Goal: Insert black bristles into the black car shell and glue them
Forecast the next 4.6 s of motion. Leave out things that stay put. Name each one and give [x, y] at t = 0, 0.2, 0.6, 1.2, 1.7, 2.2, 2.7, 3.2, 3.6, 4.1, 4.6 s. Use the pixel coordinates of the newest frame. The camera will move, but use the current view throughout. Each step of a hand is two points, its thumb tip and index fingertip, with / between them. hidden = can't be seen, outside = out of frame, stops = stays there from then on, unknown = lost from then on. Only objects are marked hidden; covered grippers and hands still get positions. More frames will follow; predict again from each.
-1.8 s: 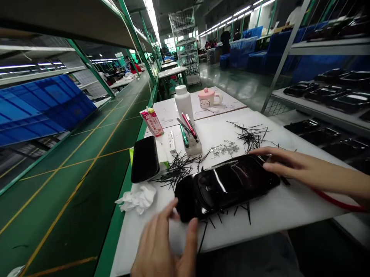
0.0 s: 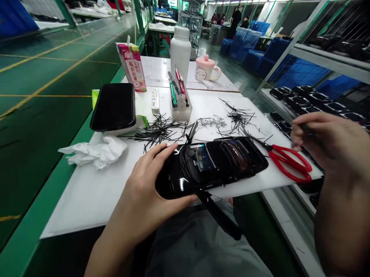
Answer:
black toy car shell: [211, 167] [211, 169] [221, 172] [227, 174] [224, 179] [209, 169] [231, 163] [225, 159] [218, 157] [213, 155] [214, 157]
black tweezers: [309, 133] [356, 138] [351, 158] [340, 205] [338, 215] [311, 196] [319, 220] outside [263, 141] hidden hidden
thin black bristle: hidden hidden hidden hidden hidden hidden hidden hidden [236, 164] [243, 164] [227, 164]
left hand: [196, 193]/[178, 145] [209, 193]/[185, 142] [236, 192]/[209, 136] [252, 200]/[216, 135] [262, 201]/[230, 139] [208, 194]/[186, 151] [216, 180]/[233, 151] [235, 169]/[247, 170] [233, 174]/[255, 164] [230, 175]/[244, 179] [224, 173]/[241, 152]
right hand: [299, 127]/[288, 126] [327, 132]/[321, 120] unknown

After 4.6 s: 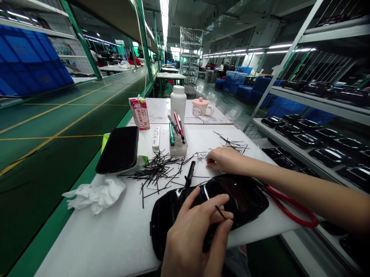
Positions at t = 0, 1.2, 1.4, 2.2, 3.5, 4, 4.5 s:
thin black bristle: [220, 212] [266, 231] [266, 232] [263, 226] [255, 249] [265, 243] [266, 244]
left hand: [220, 221]/[230, 202] [258, 232]/[257, 210] [258, 231]/[255, 210] [254, 228]/[250, 213] [265, 265]/[278, 253] [238, 232]/[256, 230] [235, 219]/[246, 221]
right hand: [207, 167]/[210, 165] [273, 227]/[282, 241] [272, 228]/[281, 241] [267, 227]/[273, 233] [279, 261]/[281, 273] unknown

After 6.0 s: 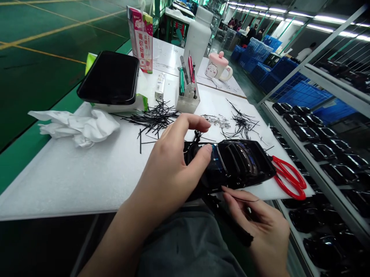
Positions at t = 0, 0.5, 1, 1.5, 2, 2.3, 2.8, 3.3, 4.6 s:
red-handled scissors: [284, 174] [284, 174] [284, 174] [282, 167] [346, 174] [302, 211] [285, 211] [297, 172] [288, 171]
thin black bristle: [246, 199] [240, 195] [275, 196] [282, 184] [272, 181] [267, 179] [266, 179] hidden hidden
left hand: [203, 144]/[208, 130] [221, 161]/[234, 159] [252, 190]/[267, 202] [246, 185]/[250, 191] [249, 178]/[248, 188] [249, 177]/[245, 187] [248, 179]/[244, 188] [244, 176]/[244, 188] [231, 171]/[229, 175]
right hand: [226, 195]/[222, 190] [224, 198]/[218, 199] [271, 193]/[255, 198] [283, 169]/[275, 159] [328, 189]/[339, 164] [293, 219]/[294, 198] [278, 217]/[277, 197] [295, 177]/[289, 165] [301, 238]/[261, 203]

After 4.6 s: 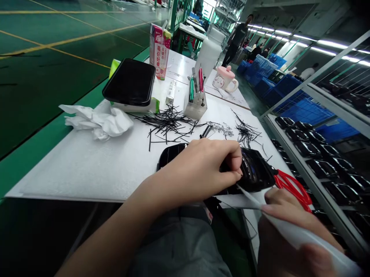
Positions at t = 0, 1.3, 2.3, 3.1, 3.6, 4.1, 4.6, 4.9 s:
black tweezers: [287, 175] [287, 175] [287, 175] [305, 151] outside outside outside outside
small white glue bottle: [301, 237] [278, 220] hidden [281, 148] stops
left hand: [234, 174]/[232, 177] [233, 172]/[230, 177] [231, 167]/[222, 169] [241, 170]/[234, 178] [251, 174]/[239, 178] [250, 174]/[239, 181] [251, 174]/[240, 180] [224, 155]/[212, 161]
right hand: [299, 245]/[260, 208] [266, 206]/[243, 203] unknown

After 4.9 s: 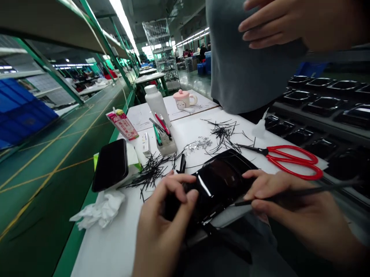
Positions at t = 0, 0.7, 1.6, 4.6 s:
black tweezers: [295, 193] [230, 223] [234, 229] hidden
left hand: [191, 191]/[181, 206] [165, 199]/[164, 202] [170, 198]/[168, 203] [166, 204]/[172, 205]
right hand: [248, 201]/[259, 202] [243, 219]/[241, 218] [241, 219]/[240, 218] [159, 110]/[167, 115]

